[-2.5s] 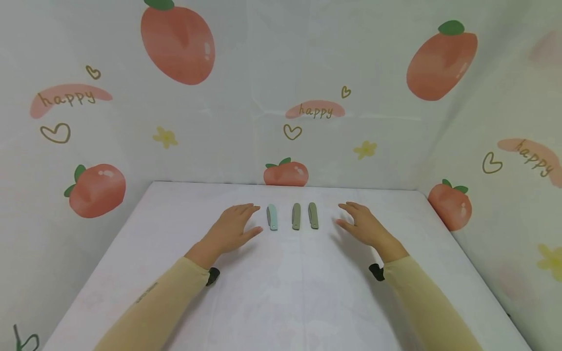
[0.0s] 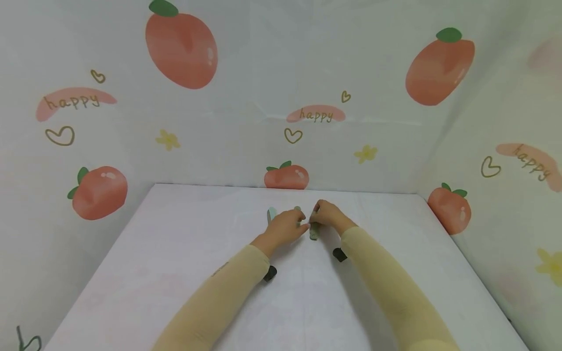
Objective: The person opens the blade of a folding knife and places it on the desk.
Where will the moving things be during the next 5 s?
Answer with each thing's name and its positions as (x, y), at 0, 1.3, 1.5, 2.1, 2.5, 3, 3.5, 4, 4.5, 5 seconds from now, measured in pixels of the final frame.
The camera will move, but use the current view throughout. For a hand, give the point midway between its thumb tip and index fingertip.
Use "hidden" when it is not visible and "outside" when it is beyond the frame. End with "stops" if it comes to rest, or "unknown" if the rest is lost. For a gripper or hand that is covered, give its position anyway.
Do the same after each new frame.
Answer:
left hand: (305, 224) (309, 230) (308, 233) (307, 237) (307, 235) (304, 233) (298, 228) (293, 219) (288, 219) (288, 227)
right hand: (312, 218) (313, 215) (313, 216) (311, 221) (312, 220) (315, 221) (320, 218) stops

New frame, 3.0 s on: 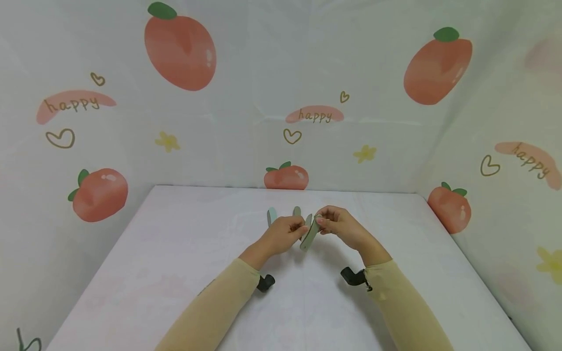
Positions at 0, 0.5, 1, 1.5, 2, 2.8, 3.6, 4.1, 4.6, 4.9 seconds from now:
olive green folding knife: (311, 233) (312, 230) (313, 225) (314, 225) (313, 230) (311, 233) (311, 225) (311, 217) stops
left hand: (303, 233) (298, 228) (292, 219) (287, 219) (288, 227) (285, 229) (282, 221) (279, 216) stops
right hand: (314, 221) (319, 218) (323, 217) (323, 216) (320, 218) (318, 221) (324, 217) stops

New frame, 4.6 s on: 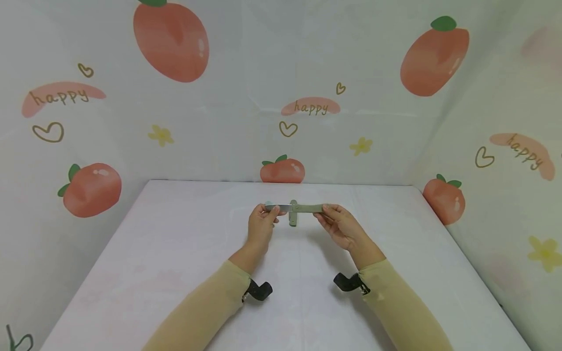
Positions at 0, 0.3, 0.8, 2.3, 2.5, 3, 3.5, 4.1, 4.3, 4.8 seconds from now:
olive green folding knife: (306, 209) (307, 211) (309, 218) (322, 234) (326, 235) (335, 241) (341, 246) (346, 250) stops
left hand: (275, 209) (274, 211) (275, 219) (283, 232) (283, 227) (285, 217) (286, 213) (288, 212) (291, 214) (290, 218)
right hand: (322, 207) (322, 209) (321, 218) (335, 236) (339, 237) (349, 243) (355, 247) (359, 252) stops

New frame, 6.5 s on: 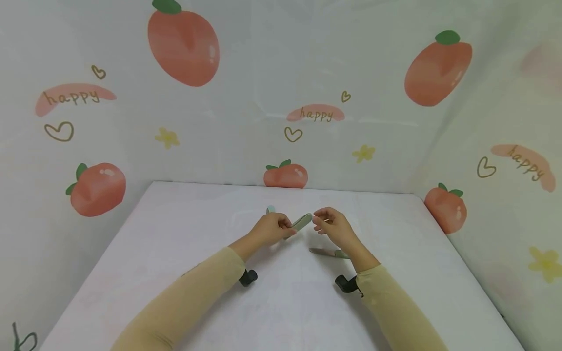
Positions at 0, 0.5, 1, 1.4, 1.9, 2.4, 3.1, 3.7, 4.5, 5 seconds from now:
olive green folding knife: (299, 224) (299, 233) (298, 239) (296, 247) (298, 245) (297, 242) (299, 236) (301, 245) (300, 244) (302, 226)
left hand: (291, 233) (294, 240) (295, 243) (294, 244) (293, 240) (287, 233) (277, 224) (277, 237) (276, 235) (270, 221)
right hand: (311, 218) (305, 223) (301, 228) (296, 231) (298, 230) (302, 228) (308, 229) (307, 234) (307, 232) (311, 218)

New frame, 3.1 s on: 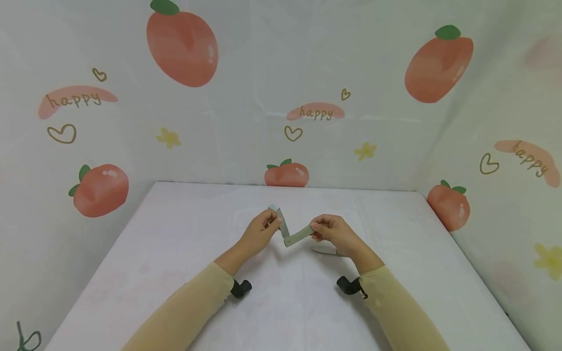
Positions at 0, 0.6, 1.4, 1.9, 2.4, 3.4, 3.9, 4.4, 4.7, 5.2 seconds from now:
olive green folding knife: (299, 235) (301, 244) (300, 243) (302, 225) (302, 215) (302, 217) (302, 224) (302, 232) stops
left hand: (278, 223) (277, 236) (276, 234) (271, 221) (269, 213) (270, 215) (271, 224) (270, 233) stops
right hand: (308, 228) (308, 232) (308, 231) (312, 217) (316, 209) (316, 215) (315, 224) (318, 233) stops

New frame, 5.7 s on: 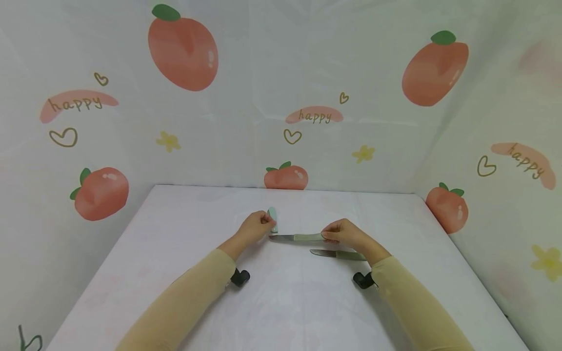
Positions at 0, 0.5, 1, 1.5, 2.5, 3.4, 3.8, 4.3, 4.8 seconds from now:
light blue folding knife: (274, 219) (274, 219) (274, 219) (273, 220) (268, 223) (282, 227) (288, 232) (291, 241) (293, 248)
left hand: (271, 225) (268, 216) (266, 215) (268, 219) (264, 223) (280, 227) (287, 233) (290, 239) (290, 242)
right hand: (320, 236) (320, 240) (321, 243) (323, 241) (314, 226) (294, 220) (293, 221) (293, 228) (293, 232)

